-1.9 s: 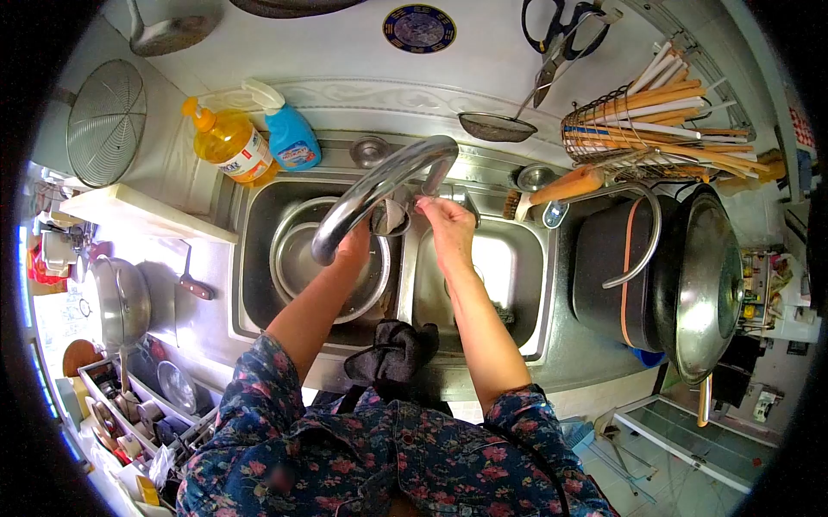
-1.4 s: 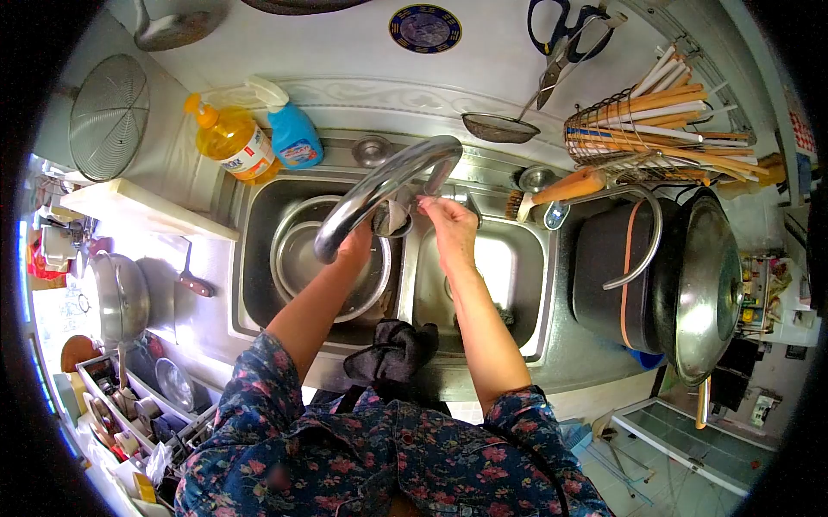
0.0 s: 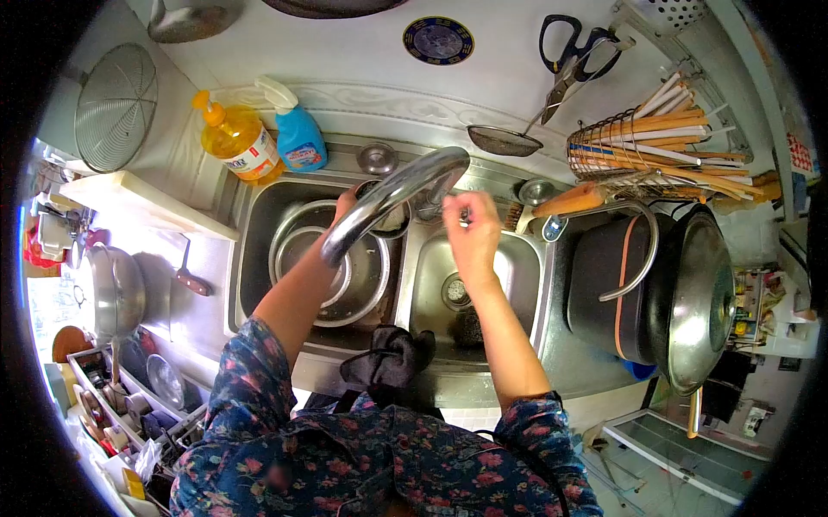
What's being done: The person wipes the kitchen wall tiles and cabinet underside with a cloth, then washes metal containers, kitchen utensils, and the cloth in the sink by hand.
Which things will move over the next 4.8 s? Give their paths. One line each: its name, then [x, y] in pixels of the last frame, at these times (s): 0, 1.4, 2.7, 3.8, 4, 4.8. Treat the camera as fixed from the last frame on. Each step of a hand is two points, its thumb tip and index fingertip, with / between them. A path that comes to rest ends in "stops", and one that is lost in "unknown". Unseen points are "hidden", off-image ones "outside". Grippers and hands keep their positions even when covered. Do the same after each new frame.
perforated steel strainer cup: [386, 212] [343, 256] [318, 325] [332, 328] [327, 325] [329, 332]
left hand: [384, 203]/[378, 185] [337, 251]/[340, 234] [317, 307]/[312, 276] [319, 306]/[319, 277] [314, 306]/[311, 278] [333, 323]/[304, 279]
right hand: [450, 198]/[457, 192] [460, 218]/[442, 173] [381, 350]/[359, 359] [388, 359]/[366, 368] [387, 360]/[366, 369] [382, 352]/[368, 357]

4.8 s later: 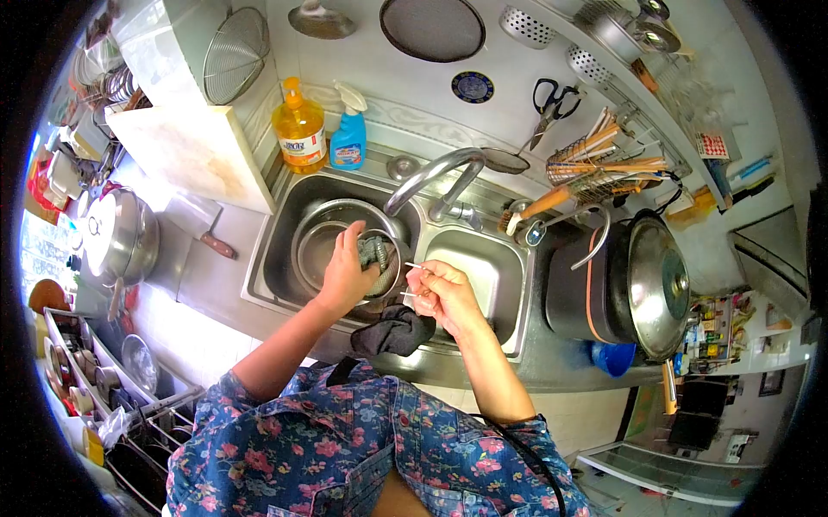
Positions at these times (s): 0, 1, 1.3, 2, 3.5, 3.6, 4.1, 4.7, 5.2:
perforated steel strainer cup: [379, 262] [400, 258] [402, 279] [399, 293] [366, 256] [366, 259] [365, 253] [337, 243] [329, 202]
left hand: [376, 264]/[363, 225] [403, 290]/[395, 283] [400, 292]/[396, 287] [401, 286]/[401, 289] [382, 295]/[379, 285] [381, 296]/[377, 289] [382, 292]/[376, 286] [356, 270]/[350, 263] [327, 248]/[322, 244]
right hand: [423, 273]/[413, 275] [432, 272]/[436, 247] [426, 268]/[429, 261] [416, 272]/[415, 268] [394, 291]/[406, 259] [393, 295]/[408, 265] [399, 284]/[425, 275] [385, 263]/[400, 233] [391, 252]/[399, 226]

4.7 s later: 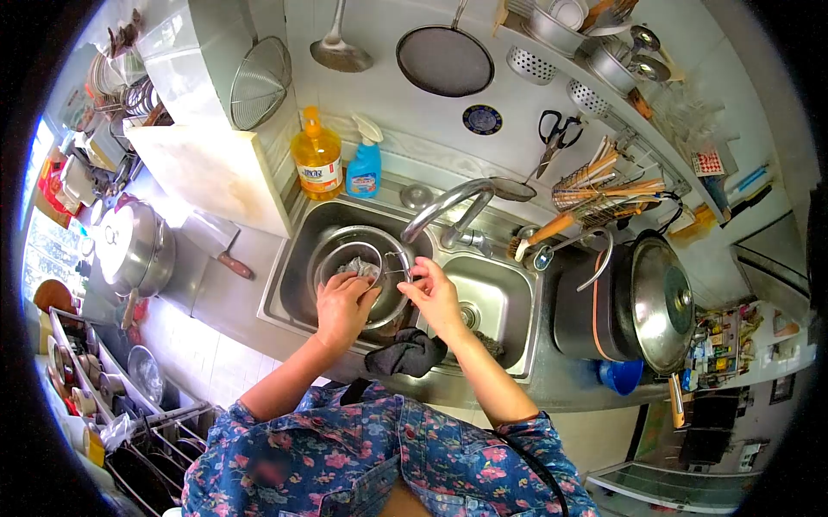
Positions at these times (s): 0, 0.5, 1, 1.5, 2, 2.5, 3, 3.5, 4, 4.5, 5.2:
perforated steel strainer cup: [356, 268] [351, 228] [368, 225] [343, 254] [388, 218] [384, 214] [388, 203] [375, 221] [374, 268] [399, 282] [413, 277]
left hand: [375, 292]/[369, 287] [348, 272]/[344, 267] [348, 276]/[354, 268] [341, 304]/[344, 298] [300, 269]/[310, 261] [344, 284]/[346, 268] [357, 292]/[361, 279] [373, 281]/[375, 255] [359, 309]/[362, 298] [349, 324]/[349, 310] [349, 333]/[350, 323]
right hand: [401, 287]/[416, 258] [408, 276]/[416, 252] [370, 270]/[369, 229] [336, 222]/[340, 239] [396, 184]/[395, 194] [367, 184]/[384, 188] [372, 174]/[394, 177] [350, 203]/[375, 196] [365, 304]/[369, 294] [402, 319]/[410, 314] [426, 317]/[439, 311]

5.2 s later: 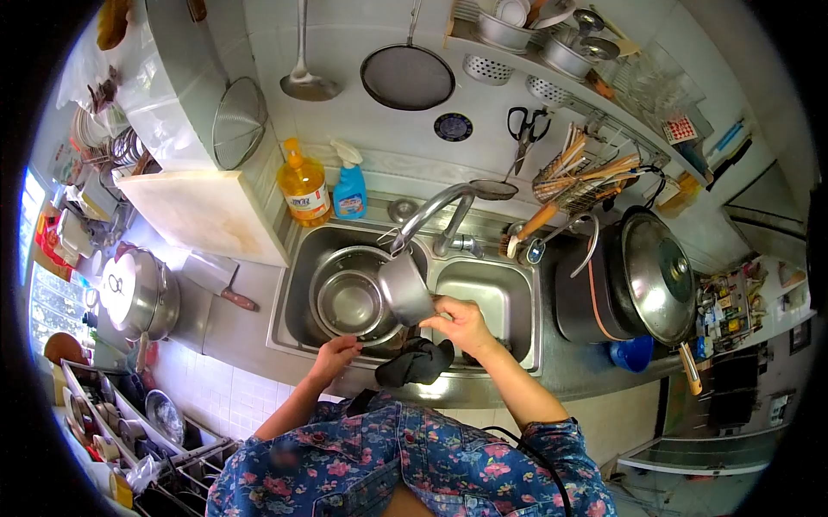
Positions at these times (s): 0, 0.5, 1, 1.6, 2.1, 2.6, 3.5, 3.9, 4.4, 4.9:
perforated steel strainer cup: [406, 287] [475, 236] [503, 219] [481, 209] [435, 261] [395, 308] [438, 263] [461, 246] [469, 240] [463, 239]
left hand: [356, 350]/[355, 340] [353, 351]/[355, 345] [348, 350]/[348, 344] [348, 354]/[347, 346] [351, 357]/[348, 349] [351, 357]/[348, 349] [350, 358]/[348, 348] [351, 356]/[349, 346] [458, 261]/[461, 240] [428, 232]/[446, 230]
right hand: [423, 323]/[435, 316] [490, 273]/[490, 250] [525, 238]/[519, 223] [505, 233]/[503, 214] [467, 286]/[484, 272] [418, 319]/[425, 314] [471, 268]/[462, 263] [495, 258]/[486, 248] [493, 265]/[484, 250] [480, 267]/[461, 259]

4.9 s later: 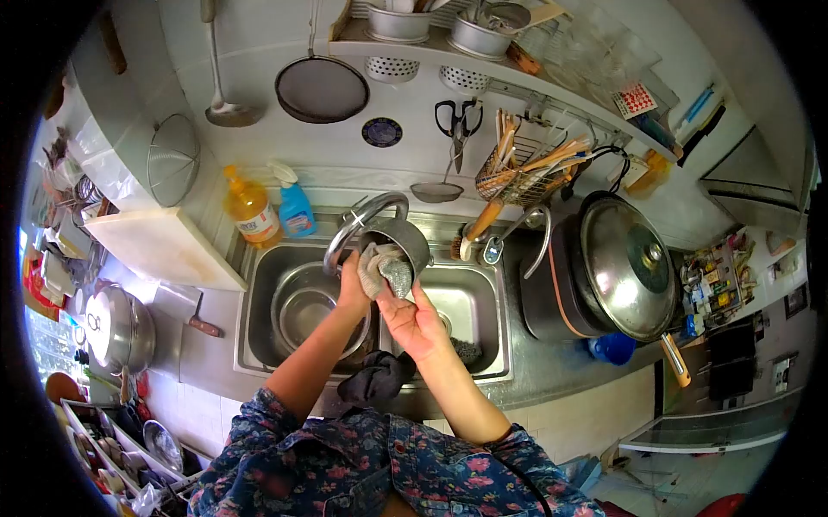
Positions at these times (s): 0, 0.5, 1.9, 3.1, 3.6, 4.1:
perforated steel strainer cup: [393, 252] [394, 252] [393, 281] stops
dark gray cloth: [376, 377] [376, 377] [376, 377] [340, 346] [318, 330] [271, 331]
left hand: [359, 248]/[379, 242] [373, 260]/[370, 247] [372, 309]/[362, 301] [292, 325]/[289, 328] [267, 305]/[275, 303] [260, 340]/[265, 321]
right hand: [416, 279]/[395, 272] [419, 286]/[403, 287] [414, 290]/[415, 287] [380, 344]/[376, 333] [352, 327]/[350, 312] [272, 337]/[278, 333]

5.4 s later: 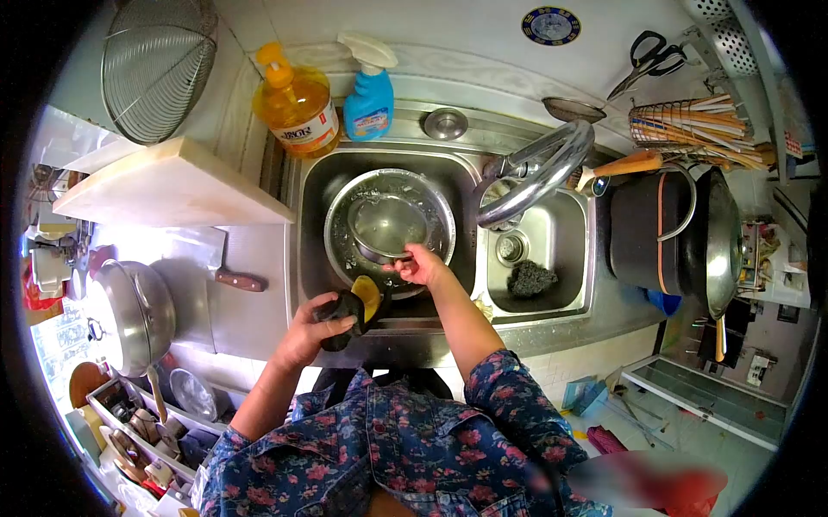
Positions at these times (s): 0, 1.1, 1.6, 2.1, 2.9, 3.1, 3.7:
dark gray cloth: [349, 313] [331, 321] [354, 308] [365, 298] [396, 281] [406, 275] [380, 230]
small steel bowl: [389, 225] [422, 248] [452, 264] [564, 272] [534, 238] stops
left hand: [350, 321]/[348, 301] [329, 326]/[325, 297] [347, 310]/[341, 281] [351, 292]/[345, 268] [391, 276]/[386, 254] [398, 259]/[407, 242] [379, 271]/[381, 229]
right hand: [401, 245]/[396, 252] [446, 286]/[438, 270] [471, 304]/[482, 276] [558, 310]/[589, 290] [533, 269]/[527, 266] [469, 274]/[455, 269] [394, 247]/[399, 218]

